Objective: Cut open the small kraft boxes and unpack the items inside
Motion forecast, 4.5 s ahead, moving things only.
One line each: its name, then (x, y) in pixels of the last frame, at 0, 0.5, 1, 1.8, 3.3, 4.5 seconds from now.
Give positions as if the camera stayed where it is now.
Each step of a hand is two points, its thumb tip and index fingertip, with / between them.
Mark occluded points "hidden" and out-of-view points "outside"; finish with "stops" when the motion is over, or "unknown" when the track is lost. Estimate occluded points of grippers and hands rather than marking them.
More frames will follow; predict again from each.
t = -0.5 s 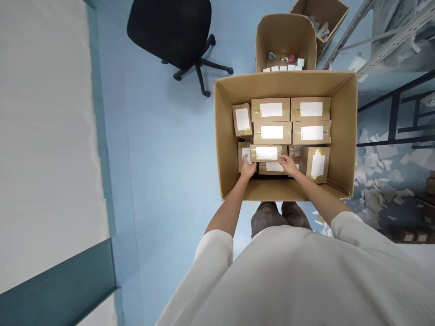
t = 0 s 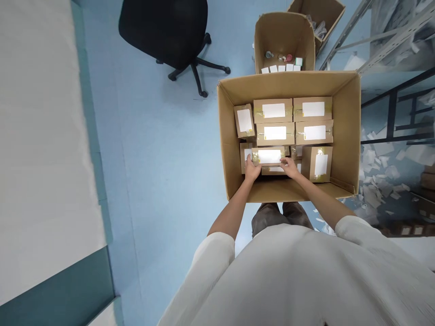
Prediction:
small taped kraft box with white labels: (269, 157) (297, 146) (381, 185) (433, 267) (434, 284) (434, 284)
left hand: (260, 164)/(250, 153) (278, 153)/(271, 137) (355, 172)/(356, 156) (416, 247)/(430, 245) (383, 239)/(397, 230) (304, 175)/(304, 165)
right hand: (279, 164)/(279, 162) (310, 158)/(311, 154) (386, 204)/(387, 197) (424, 283)/(422, 278) (404, 257)/(402, 249) (322, 175)/(320, 168)

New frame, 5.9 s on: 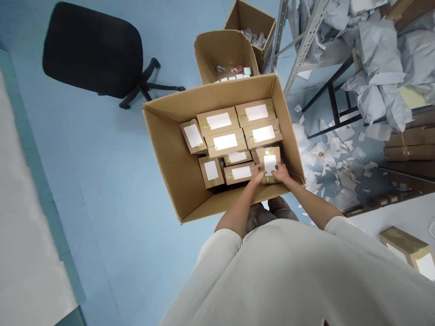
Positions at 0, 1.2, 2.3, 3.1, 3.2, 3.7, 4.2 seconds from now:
wider kraft box with white labels: (269, 164) (358, 200) (393, 236) (411, 253) (411, 253) (409, 236) (396, 224)
right hand: (272, 171)/(273, 167) (374, 224)/(370, 216) (396, 248)/(394, 243) (409, 261)/(405, 257) (411, 261)/(407, 257) (402, 245)/(400, 239) (382, 234)/(387, 227)

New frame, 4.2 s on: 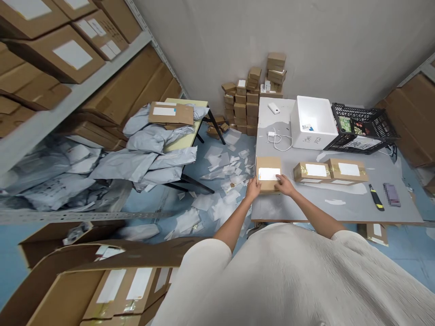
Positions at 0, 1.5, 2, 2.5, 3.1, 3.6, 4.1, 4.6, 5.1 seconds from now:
small taped kraft box with white labels: (313, 173) (294, 174) (288, 174) (288, 172) (285, 171) stops
long kraft box with yellow tape: (347, 171) (347, 171) (347, 171) (347, 171) (346, 168) (346, 162) (337, 169) (339, 174) (325, 169)
left hand: (261, 182)/(259, 175) (299, 185)/(298, 177) (283, 188)/(281, 176) (294, 185)/(294, 174) (329, 172)/(326, 165) (332, 166)/(323, 154) (323, 179)/(311, 172) (325, 178)/(323, 168) (315, 183)/(310, 175)
right hand: (276, 185)/(274, 176) (304, 175)/(303, 169) (298, 182)/(296, 172) (313, 176)/(309, 172) (351, 172)/(349, 167) (351, 168)/(348, 160) (345, 172)/(342, 166) (346, 179)/(350, 174) (326, 180)/(326, 166)

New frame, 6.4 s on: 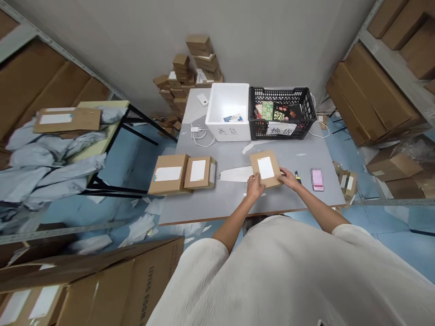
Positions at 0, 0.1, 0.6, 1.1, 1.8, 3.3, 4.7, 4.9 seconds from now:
long kraft box with yellow tape: (266, 168) (270, 171) (271, 172) (270, 174) (263, 174) (268, 178) (267, 181) (269, 175)
left hand: (263, 186)/(258, 174) (266, 187)/(261, 176) (265, 172)/(265, 163) (259, 167)/(256, 159) (250, 165)/(244, 161) (257, 173)/(250, 167) (253, 176)/(246, 169) (251, 166)/(245, 162)
right hand: (277, 177)/(275, 169) (281, 179)/(278, 170) (282, 183)/(285, 179) (282, 181)/(287, 174) (277, 167)/(284, 159) unknown

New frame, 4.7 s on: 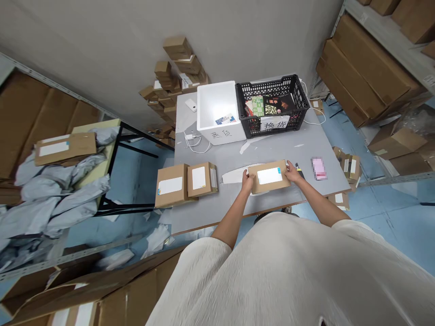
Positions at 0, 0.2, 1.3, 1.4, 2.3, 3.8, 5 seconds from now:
long kraft box with yellow tape: (268, 177) (269, 170) (272, 165) (274, 162) (258, 160) (265, 166) (264, 167)
left hand: (254, 174)/(246, 167) (249, 164)/(243, 161) (257, 171)/(253, 167) (260, 170)/(256, 165) (256, 168)/(257, 164) (261, 182)/(263, 172) (261, 183)/(262, 172)
right hand: (282, 170)/(285, 159) (283, 161)/(289, 154) (289, 163)/(289, 160) (292, 159)/(292, 156) (271, 168)/(270, 159) (295, 174)/(291, 171) (301, 172)/(302, 170)

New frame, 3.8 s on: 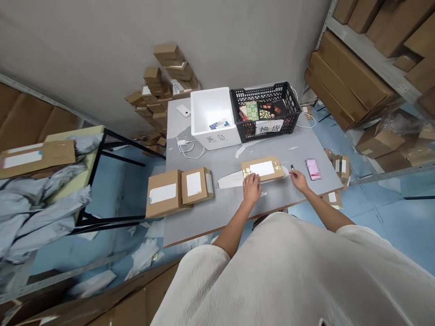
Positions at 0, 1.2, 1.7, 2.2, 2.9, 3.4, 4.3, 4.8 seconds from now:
black and yellow utility knife: (293, 170) (298, 174) (272, 156) (257, 168) (255, 167) (254, 168) (268, 165) (290, 161)
right hand: (291, 175)/(287, 173) (297, 174)/(298, 172) (275, 160)/(273, 158) (262, 169)/(260, 167) (261, 169)/(258, 168) (259, 169)/(258, 168) (275, 165)/(272, 165) (298, 160)/(295, 161)

